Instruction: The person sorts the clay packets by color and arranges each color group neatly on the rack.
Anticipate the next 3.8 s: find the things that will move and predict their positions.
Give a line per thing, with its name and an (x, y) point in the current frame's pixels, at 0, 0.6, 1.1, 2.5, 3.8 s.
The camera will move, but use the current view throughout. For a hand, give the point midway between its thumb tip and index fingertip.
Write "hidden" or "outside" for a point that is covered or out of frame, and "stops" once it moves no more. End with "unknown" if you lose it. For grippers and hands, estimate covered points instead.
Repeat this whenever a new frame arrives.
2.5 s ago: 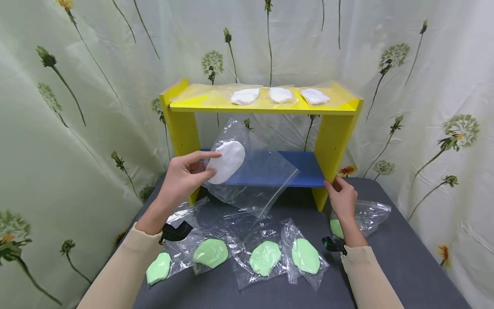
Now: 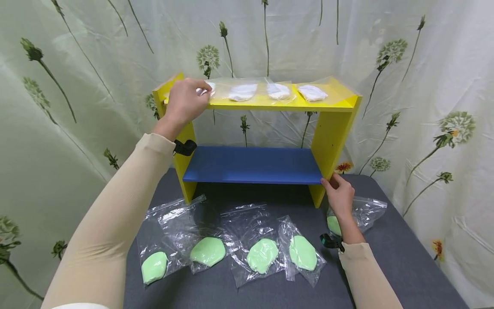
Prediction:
left hand: (208, 89) (199, 83) (190, 109) (170, 215) (171, 269)

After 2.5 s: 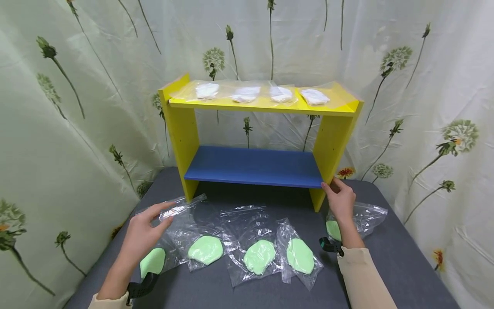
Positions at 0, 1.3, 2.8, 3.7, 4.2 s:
green clay packet: (154, 262) (160, 260) (160, 238) (174, 190) (201, 165)
left hand: (171, 211) (169, 264) (161, 231) (170, 187) (195, 164)

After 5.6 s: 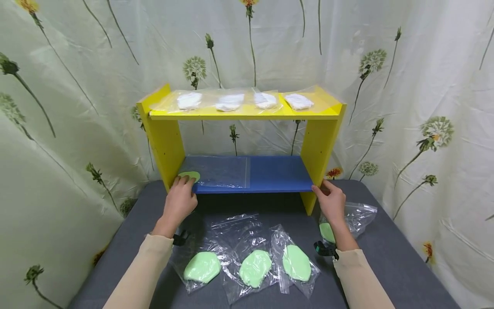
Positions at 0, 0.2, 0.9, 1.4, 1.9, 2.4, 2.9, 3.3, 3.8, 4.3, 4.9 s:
green clay packet: (202, 267) (202, 267) (202, 267) (202, 267) (202, 267) (202, 267) (209, 266) (207, 263) (204, 261) (199, 240) (191, 241)
left hand: (190, 186) (189, 187) (190, 187) (194, 190) (200, 211) (208, 249) (216, 268) (211, 268) (206, 265) (198, 248) (186, 234)

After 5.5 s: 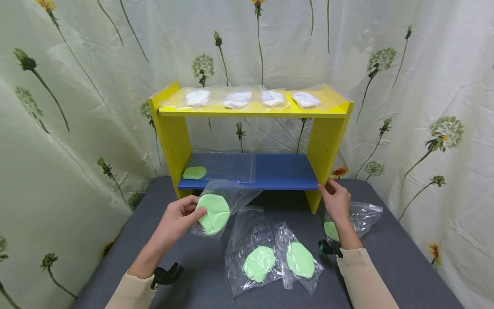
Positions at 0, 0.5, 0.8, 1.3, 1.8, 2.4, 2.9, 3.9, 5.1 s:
green clay packet: (212, 213) (218, 177) (217, 163) (219, 166) stops
left hand: (202, 210) (208, 173) (209, 160) (211, 159) (216, 172) (216, 173) (212, 170) (171, 175) (175, 178)
right hand: (320, 181) (320, 181) (320, 181) (320, 181) (320, 181) (320, 181) (320, 181) (319, 182) (321, 191)

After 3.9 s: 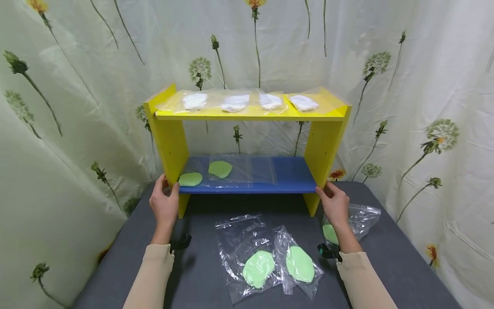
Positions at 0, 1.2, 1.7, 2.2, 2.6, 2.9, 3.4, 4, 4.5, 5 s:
green clay packet: (259, 269) (259, 269) (259, 269) (259, 269) (255, 269) (255, 268) (252, 265) (256, 248) (247, 243) (235, 211)
right hand: (318, 184) (319, 194) (286, 228) (256, 280) (250, 287) (243, 283) (251, 271) (248, 242) (247, 232) (246, 205)

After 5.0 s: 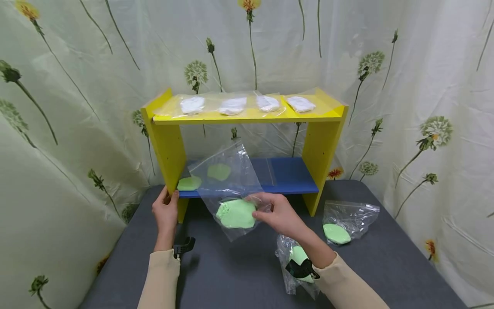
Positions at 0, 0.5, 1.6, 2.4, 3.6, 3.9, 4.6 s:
green clay packet: (236, 214) (238, 172) (247, 179) stops
right hand: (247, 208) (250, 170) (255, 184) (248, 192) (255, 190) (267, 200) (293, 241)

